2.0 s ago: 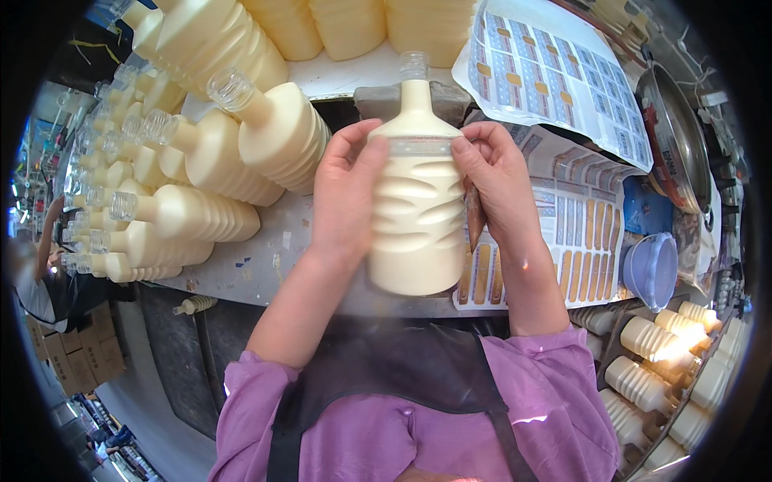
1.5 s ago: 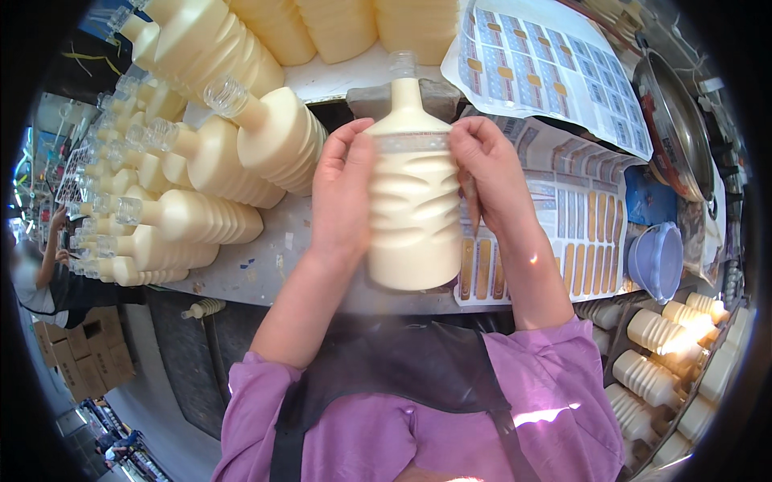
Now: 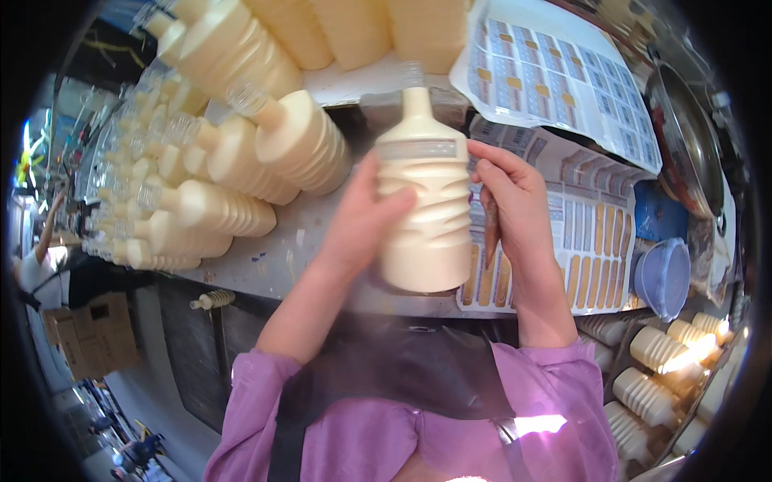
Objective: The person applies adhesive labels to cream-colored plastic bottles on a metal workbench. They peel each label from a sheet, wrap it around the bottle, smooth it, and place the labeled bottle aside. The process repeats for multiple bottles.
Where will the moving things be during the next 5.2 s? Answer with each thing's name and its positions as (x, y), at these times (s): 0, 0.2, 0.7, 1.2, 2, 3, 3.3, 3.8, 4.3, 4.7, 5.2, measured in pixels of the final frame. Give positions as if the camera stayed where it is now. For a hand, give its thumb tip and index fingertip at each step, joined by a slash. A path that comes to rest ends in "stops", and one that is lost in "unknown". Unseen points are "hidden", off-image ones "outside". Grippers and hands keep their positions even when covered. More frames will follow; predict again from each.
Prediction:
flat brown scraper card: (490, 227) (502, 221) (502, 213) (486, 212) (486, 209) (481, 215) (480, 215) (492, 200) (465, 131) (494, 134) (455, 114)
left hand: (415, 190)/(399, 144) (437, 189)/(410, 141) (402, 146)/(391, 124) (399, 132)/(405, 126) (391, 137)/(398, 126) (389, 140)/(392, 128) (388, 140)/(392, 127) (374, 130)/(395, 124) (395, 133)/(402, 132) (386, 134)/(395, 130) (370, 150)/(390, 143)
right hand: (480, 161)/(467, 144) (482, 164)/(469, 145) (486, 133)/(474, 130) (460, 139)/(461, 134) (467, 135)/(452, 131) (459, 140)/(447, 132) (459, 138)/(447, 132) (497, 126)/(476, 123) (469, 131)/(477, 104) (493, 131)/(505, 109) (377, 198)/(361, 176)

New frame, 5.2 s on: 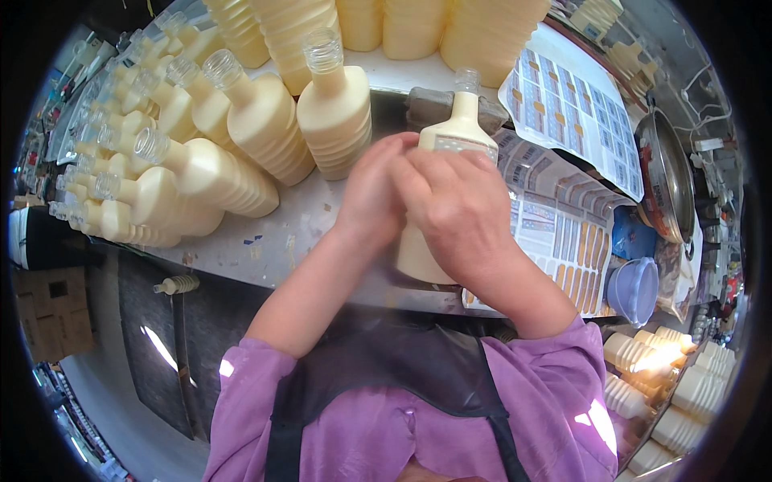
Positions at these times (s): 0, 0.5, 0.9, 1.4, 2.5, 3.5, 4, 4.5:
flat brown scraper card: (495, 123) (463, 97) (506, 125) (511, 127) (463, 99) (517, 150) (536, 171) (563, 197)
left hand: (398, 141)/(417, 138) (425, 125)/(426, 130) (427, 132)/(423, 130) (430, 165)/(425, 141) (459, 152)/(423, 131) (399, 141)/(418, 140) (443, 216)/(413, 140) (428, 234)/(392, 169)
right hand: (417, 188)/(407, 164) (467, 102)/(473, 69) (508, 119)/(518, 97) (515, 120)/(520, 99) (468, 96)/(471, 74) (445, 176)/(440, 156) (556, 154)/(558, 141) (570, 156)/(569, 143)

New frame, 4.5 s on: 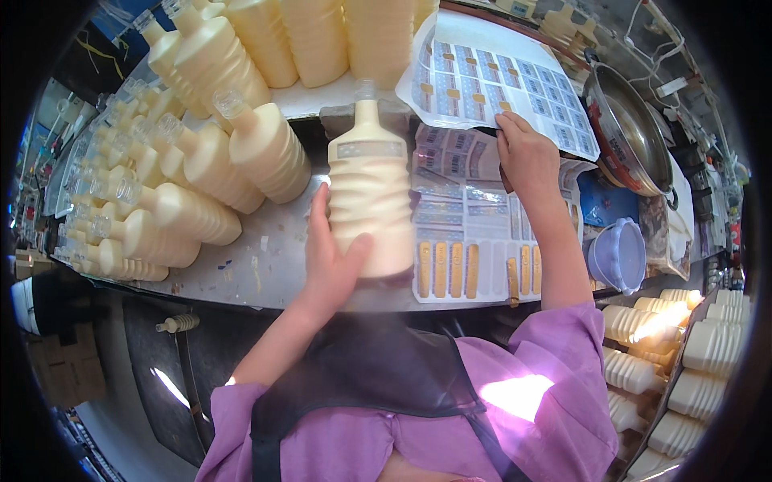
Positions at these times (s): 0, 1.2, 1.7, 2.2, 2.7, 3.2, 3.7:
flat brown scraper card: (505, 176) hidden (426, 289) (423, 296) stops
left hand: (365, 237)/(323, 185) (350, 249)/(324, 202) (365, 241)/(330, 200) (378, 254)/(329, 201) (377, 255)/(327, 199) (367, 243)/(332, 201) (369, 246)/(330, 200)
right hand: (503, 134)/(500, 121) (419, 261)/(389, 248) (417, 269)/(411, 244) (393, 247)/(416, 204) (393, 247)/(416, 205) unknown

